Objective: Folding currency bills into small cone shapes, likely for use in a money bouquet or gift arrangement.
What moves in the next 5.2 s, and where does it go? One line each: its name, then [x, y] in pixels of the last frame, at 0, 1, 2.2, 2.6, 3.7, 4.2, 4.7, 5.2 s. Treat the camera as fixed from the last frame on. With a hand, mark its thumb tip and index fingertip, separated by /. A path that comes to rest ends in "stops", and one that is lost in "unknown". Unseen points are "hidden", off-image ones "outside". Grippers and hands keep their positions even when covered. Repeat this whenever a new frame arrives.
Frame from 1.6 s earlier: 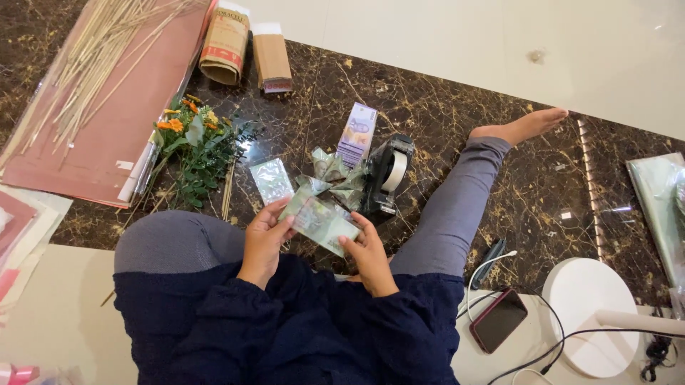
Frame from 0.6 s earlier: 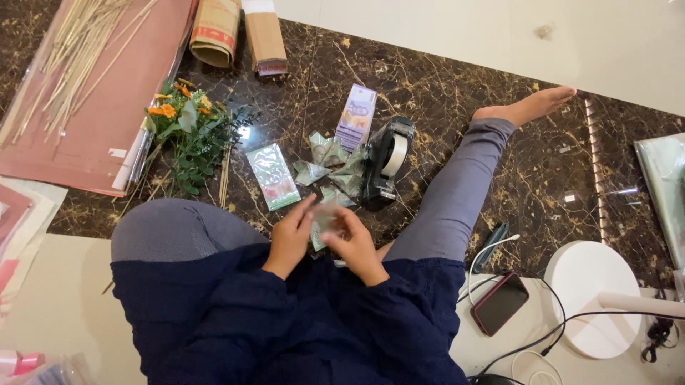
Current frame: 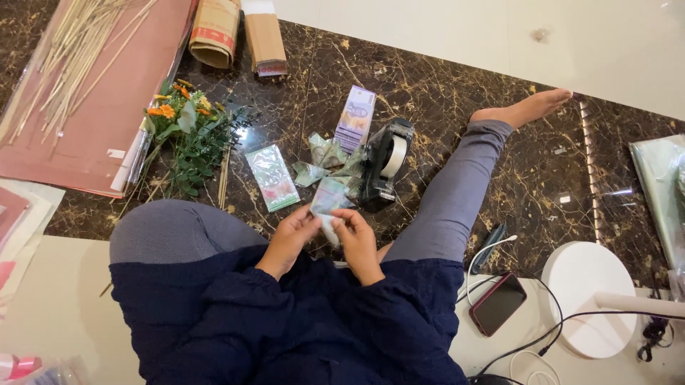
green banknote in clear sleeve: [327, 207] [324, 210] [327, 224] [329, 227] [343, 226] [344, 222] [346, 226] [329, 229]
left hand: [323, 220]/[319, 199] [314, 211]/[310, 203] [324, 220]/[326, 212] [314, 213]/[319, 209] [321, 224]/[324, 215] [325, 228]/[326, 216] [326, 228]/[327, 219] [316, 215]/[320, 203]
right hand: [333, 224]/[332, 214] [339, 231]/[329, 219] [342, 227]/[340, 211] [340, 227]/[338, 215] [348, 228]/[354, 200] [351, 223]/[351, 214] [352, 217]/[351, 210] [337, 231]/[337, 214]

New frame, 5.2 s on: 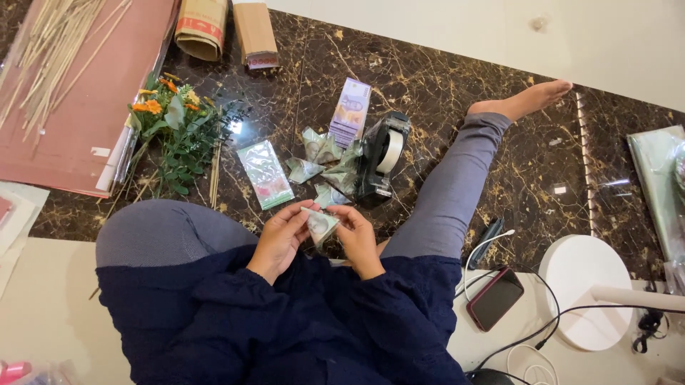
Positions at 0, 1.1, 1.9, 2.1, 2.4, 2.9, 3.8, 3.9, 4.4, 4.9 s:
green banknote in clear sleeve: [320, 226] [320, 227] [337, 209] [323, 227] [319, 211] [318, 214] [319, 217] [308, 214] [326, 218] [325, 216]
left hand: [307, 212]/[310, 199] [310, 214]/[313, 201] [340, 241]/[335, 226] [321, 232]/[325, 204] [312, 219]/[309, 209] [314, 218]/[311, 222] [309, 215]/[311, 215] [298, 205]/[304, 208] [319, 220]/[319, 215] [313, 219]/[317, 210]
right hand: [329, 227]/[328, 210] [333, 228]/[332, 221] [345, 214]/[338, 206] [325, 236]/[328, 236] [325, 227]/[333, 199] [330, 221]/[332, 205] [339, 214]/[338, 206] [337, 215]/[338, 201] [331, 221]/[332, 211] [333, 214]/[334, 207]

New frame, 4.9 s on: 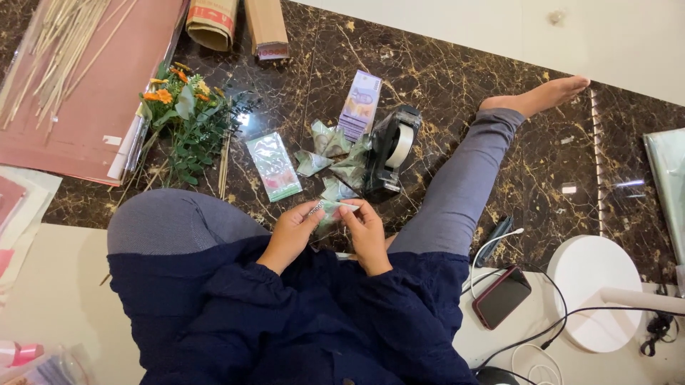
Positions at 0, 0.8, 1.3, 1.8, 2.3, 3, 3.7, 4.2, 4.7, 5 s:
right hand: [340, 208]/[341, 201] [342, 209]/[340, 207] [337, 212]/[338, 208] [348, 208]/[346, 203] [344, 209]/[343, 205] [402, 183]/[400, 179] [398, 183]/[399, 185] [392, 190]/[393, 192] stops

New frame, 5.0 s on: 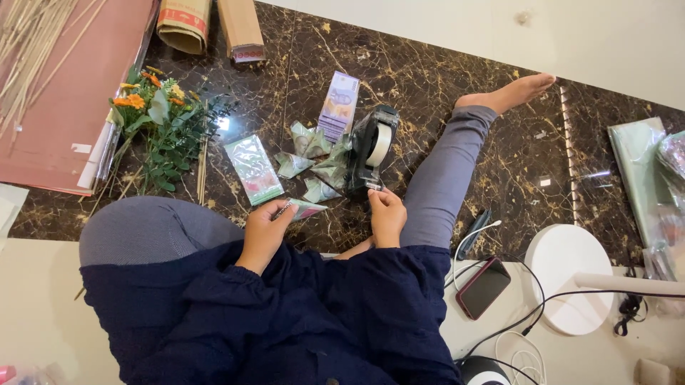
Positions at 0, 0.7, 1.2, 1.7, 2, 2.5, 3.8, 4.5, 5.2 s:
green banknote in clear sleeve: [305, 210] [305, 210] [305, 210] [303, 208] [305, 212] [305, 213] [310, 217] [307, 226] [310, 223]
left hand: [295, 209]/[296, 209] [294, 209]/[296, 210] [295, 210]/[297, 211] [294, 206]/[294, 208] [296, 207]/[297, 212] [296, 208]/[299, 212] [299, 216]/[299, 219] [305, 224]/[306, 227] [305, 224]/[308, 224]
right hand: [371, 194]/[374, 195] [372, 194]/[374, 196] [373, 196]/[374, 197] [361, 200]/[368, 190] [324, 212]/[331, 193] [326, 212]/[335, 197] [334, 207]/[334, 200] [319, 229]/[316, 213] [317, 229]/[318, 211]

